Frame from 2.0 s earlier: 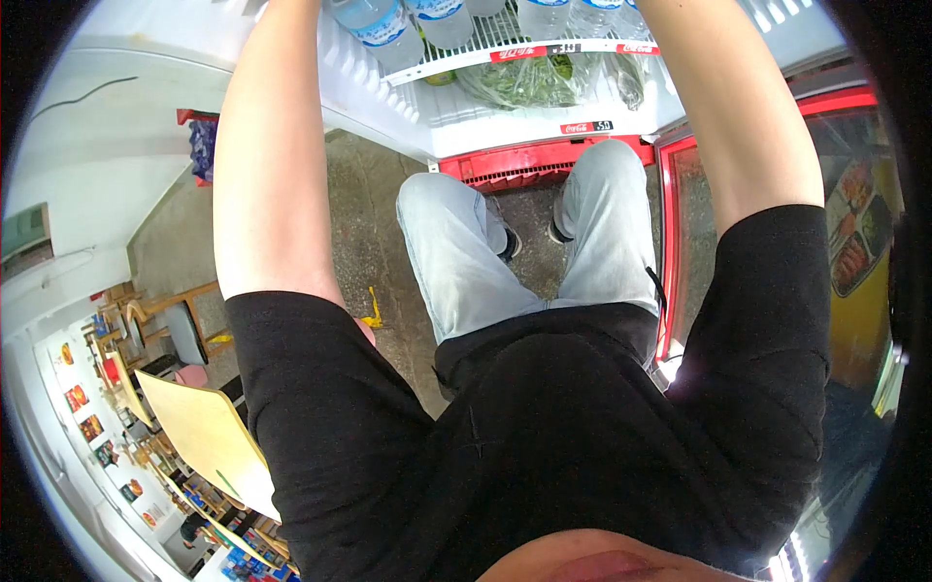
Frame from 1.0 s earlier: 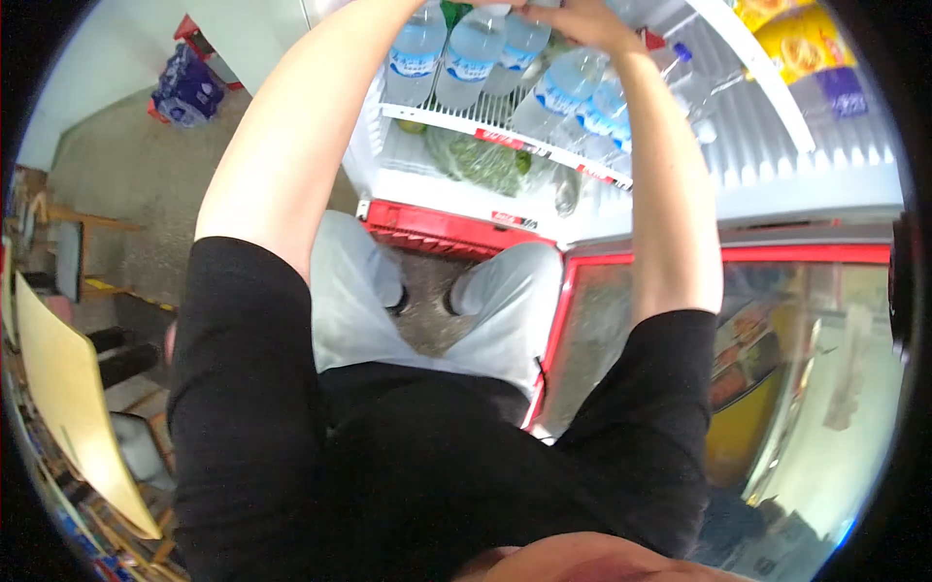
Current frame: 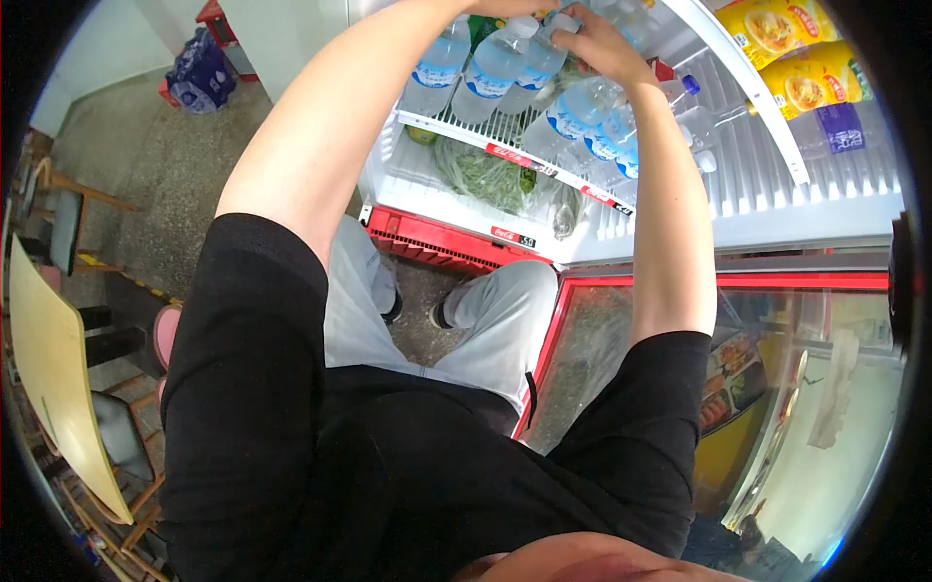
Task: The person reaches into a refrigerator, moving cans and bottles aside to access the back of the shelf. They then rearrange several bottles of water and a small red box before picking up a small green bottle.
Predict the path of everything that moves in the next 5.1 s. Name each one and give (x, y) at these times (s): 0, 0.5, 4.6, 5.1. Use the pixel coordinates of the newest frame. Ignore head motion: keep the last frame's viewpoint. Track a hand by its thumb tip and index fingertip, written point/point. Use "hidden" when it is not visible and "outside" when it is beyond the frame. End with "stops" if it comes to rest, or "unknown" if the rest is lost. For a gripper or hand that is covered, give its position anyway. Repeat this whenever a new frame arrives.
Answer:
left hand: (552, 0)/outside (544, 14)/(537, 15) unknown

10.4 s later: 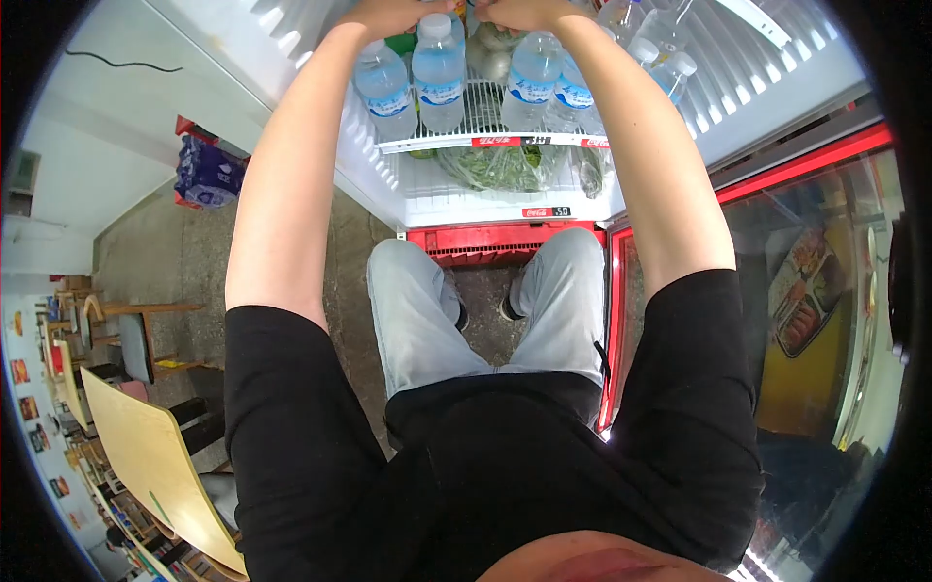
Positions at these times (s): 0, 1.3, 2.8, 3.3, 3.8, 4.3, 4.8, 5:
left hand: (449, 7)/(437, 4) (435, 2)/(410, 10) (428, 4)/(413, 1) (429, 3)/(411, 0) (425, 5)/(410, 5) (426, 4)/(415, 3) (424, 5)/(402, 8) (424, 5)/(401, 7)

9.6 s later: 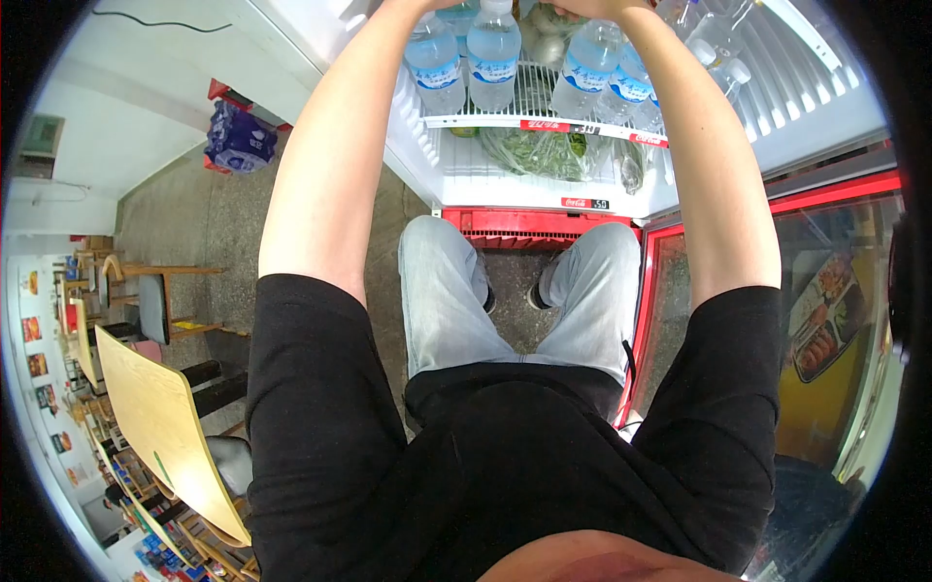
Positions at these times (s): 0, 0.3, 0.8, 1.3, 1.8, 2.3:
right hand: outside outside outside/(541, 1) (498, 15)/(527, 7) (498, 23)/(516, 2) (501, 17)/outside

